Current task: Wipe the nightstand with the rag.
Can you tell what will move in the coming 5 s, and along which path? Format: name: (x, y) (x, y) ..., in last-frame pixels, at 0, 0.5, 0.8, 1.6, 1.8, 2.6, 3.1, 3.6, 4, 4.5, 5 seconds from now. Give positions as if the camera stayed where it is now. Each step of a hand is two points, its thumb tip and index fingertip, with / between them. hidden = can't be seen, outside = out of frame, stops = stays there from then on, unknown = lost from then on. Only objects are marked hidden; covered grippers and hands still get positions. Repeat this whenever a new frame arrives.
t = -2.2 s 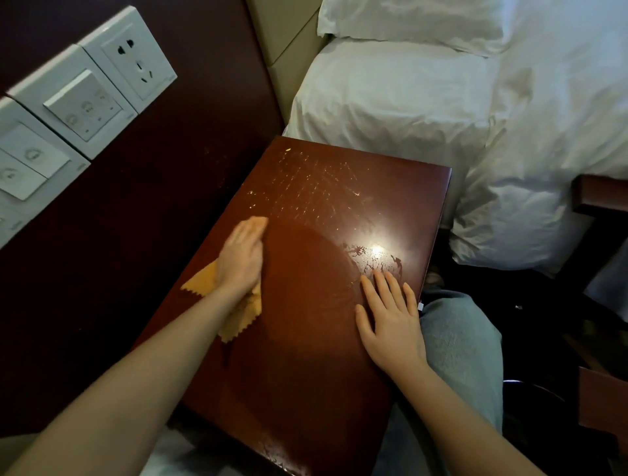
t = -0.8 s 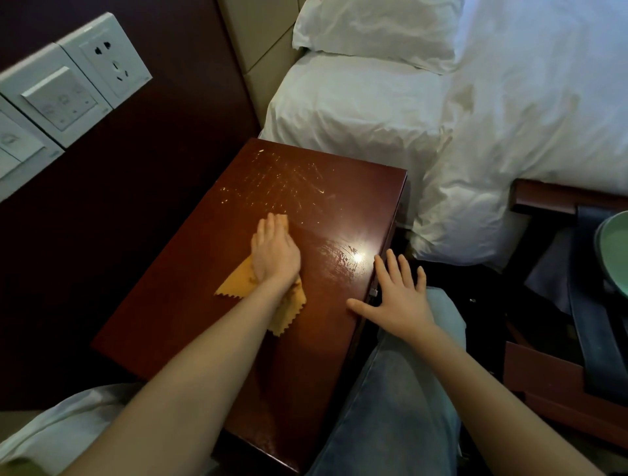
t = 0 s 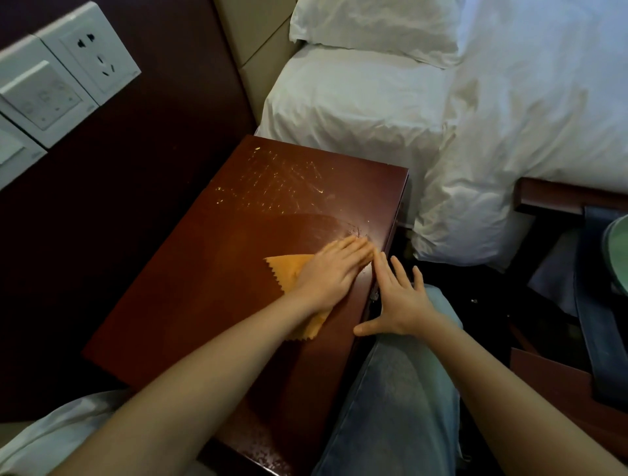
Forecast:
yellow cleaning rag: (312, 286) (328, 262) (295, 265) (326, 300) (280, 318) (186, 297) (220, 266) (213, 245) (203, 234) (206, 237) (210, 254)
left hand: (360, 260)/(374, 237) (370, 229)/(378, 208) (329, 223)/(332, 202) (368, 271)/(382, 248) (326, 291)/(344, 268) (199, 242)/(193, 224) (256, 225)/(262, 205) (243, 205)/(248, 186) (221, 192)/(223, 176) (213, 193)/(211, 177) (223, 208)/(219, 191)
right hand: (347, 327)/(377, 245) (351, 325)/(402, 241) (350, 325)/(405, 241) (349, 324)/(407, 241) (349, 325)/(408, 243) (303, 271)/(320, 227) (298, 264)/(314, 228) (302, 263)/(318, 234) (301, 262)/(317, 233) (302, 262)/(318, 235) (302, 260)/(317, 229)

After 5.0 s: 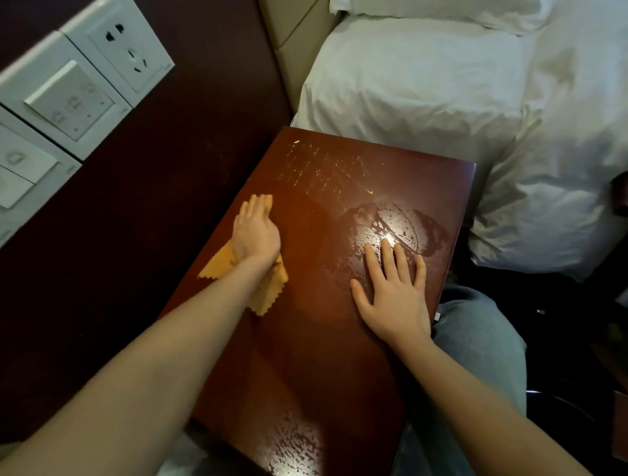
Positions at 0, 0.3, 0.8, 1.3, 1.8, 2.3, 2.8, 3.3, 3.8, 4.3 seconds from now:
yellow cleaning rag: (250, 262) (305, 274) (306, 269) (300, 270) (282, 272) (279, 286) (366, 295) (327, 325) (307, 338) (330, 327)
left hand: (263, 213)/(258, 192) (348, 238)/(363, 217) (350, 233)/(364, 212) (334, 224)/(340, 200) (303, 221)/(302, 197) (299, 232)/(295, 208) (418, 258)/(424, 230) (347, 265)/(341, 238) (355, 288)/(362, 260) (387, 304)/(409, 283)
right hand: (354, 277)/(369, 239) (356, 279)/(372, 246) (367, 274)/(376, 243) (364, 273)/(377, 238) (366, 273)/(378, 241) (372, 272)/(383, 245) (425, 285)/(431, 257) (448, 327)/(461, 285) (442, 313)/(456, 274) (456, 306)/(458, 257)

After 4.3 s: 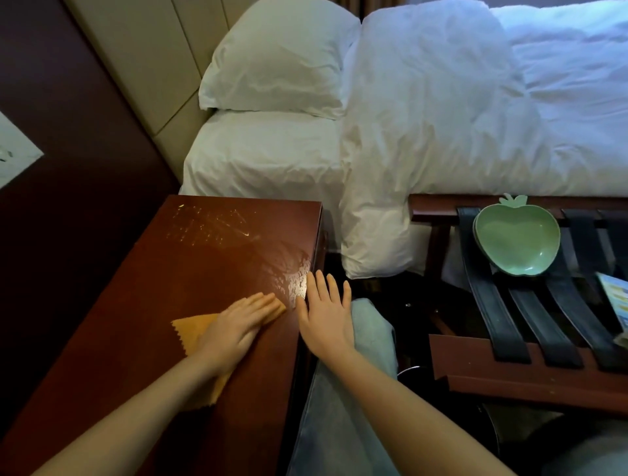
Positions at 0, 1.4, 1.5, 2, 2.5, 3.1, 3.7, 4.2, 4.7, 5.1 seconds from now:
yellow cleaning rag: (216, 348) (192, 330) (209, 316) (222, 291) (216, 285) (239, 272) (246, 294) (254, 296) (146, 417) (191, 437)
left hand: (263, 316)/(279, 295) (206, 276)/(198, 259) (225, 264)/(221, 245) (244, 244)/(245, 226) (234, 239)/(235, 222) (250, 231)/(251, 214) (279, 263)/(294, 242) (279, 254)/(283, 236) (191, 351)/(196, 325) (239, 392)/(260, 359)
right hand: (303, 297)/(310, 266) (282, 295)/(291, 267) (280, 284)/(289, 259) (293, 268)/(301, 249) (291, 286)/(300, 250) (295, 285)/(312, 244) (297, 283)/(311, 247) (310, 272)/(306, 269) (300, 345)/(305, 335) (296, 354)/(298, 335)

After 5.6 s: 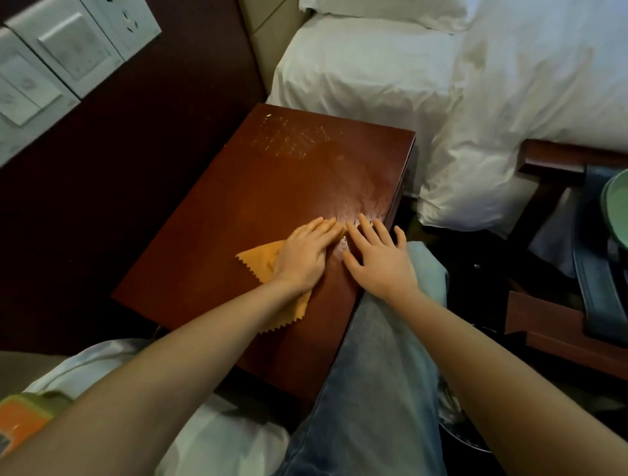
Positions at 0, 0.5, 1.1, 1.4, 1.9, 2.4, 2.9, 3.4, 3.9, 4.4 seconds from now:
yellow cleaning rag: (286, 276) (274, 217) (262, 210) (281, 196) (256, 202) (260, 199) (253, 194) (250, 194) (259, 188) (250, 185)
left hand: (324, 237)/(340, 215) (292, 171)/(292, 155) (276, 162)/(267, 148) (312, 158)/(312, 141) (271, 154)/(261, 142) (276, 153)/(267, 139) (272, 147)/(264, 137) (262, 149)/(255, 137) (269, 147)/(265, 132) (256, 146)/(251, 131)
right hand: (343, 246)/(348, 216) (346, 213)/(354, 189) (344, 190)/(351, 193) (336, 193)/(346, 176) stops

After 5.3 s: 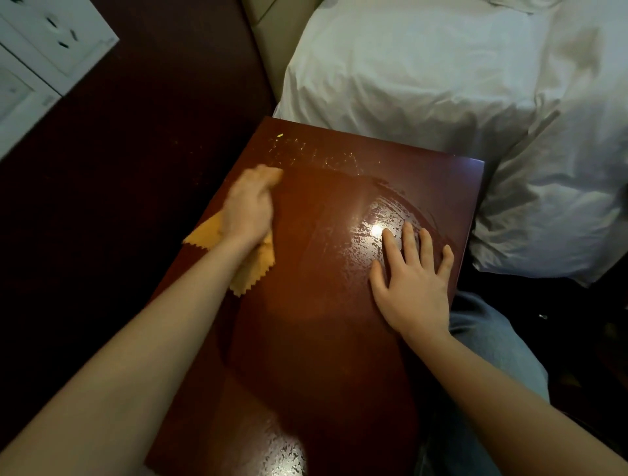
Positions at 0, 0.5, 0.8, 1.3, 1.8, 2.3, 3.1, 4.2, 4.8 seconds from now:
yellow cleaning rag: (238, 235) (237, 223) (270, 236) (275, 224) (284, 224) (306, 224) (294, 204) (324, 196) (355, 222)
left hand: (261, 184)/(271, 163) (265, 176)/(273, 157) (306, 192)/(320, 171) (307, 181)/(323, 160) (308, 179)/(326, 157) (332, 180)/(350, 154) (314, 155)/(321, 134) (356, 153)/(368, 132) (399, 187)/(420, 165)
right hand: (376, 261)/(387, 226) (375, 260)/(386, 223) (375, 260)/(386, 228) (375, 260)/(386, 227) (375, 261)/(388, 232) (375, 260)/(388, 230) (375, 260)/(388, 233) (375, 262)/(385, 236) (441, 255)/(463, 219)

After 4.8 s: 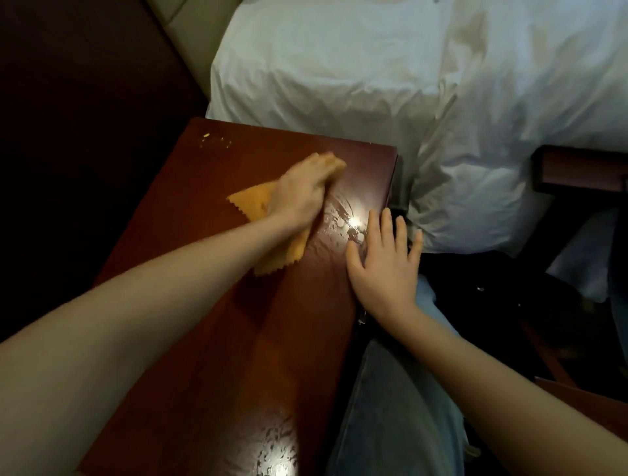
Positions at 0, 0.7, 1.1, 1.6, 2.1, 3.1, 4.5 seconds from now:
yellow cleaning rag: (281, 215) (309, 247) (327, 185) (258, 221) (190, 273) (174, 187) (240, 202)
left hand: (318, 178)/(337, 155) (360, 232)/(391, 217) (371, 155)/(390, 136) (305, 185)/(321, 164) (230, 223)/(241, 199) (185, 135)/(191, 118) (281, 173)/(302, 155)
right hand: (351, 240)/(375, 204) (346, 300)/(382, 221) (347, 302)/(401, 217) (347, 300)/(387, 218) (312, 217)/(318, 181) (286, 222)/(301, 186) (285, 222)/(301, 184)

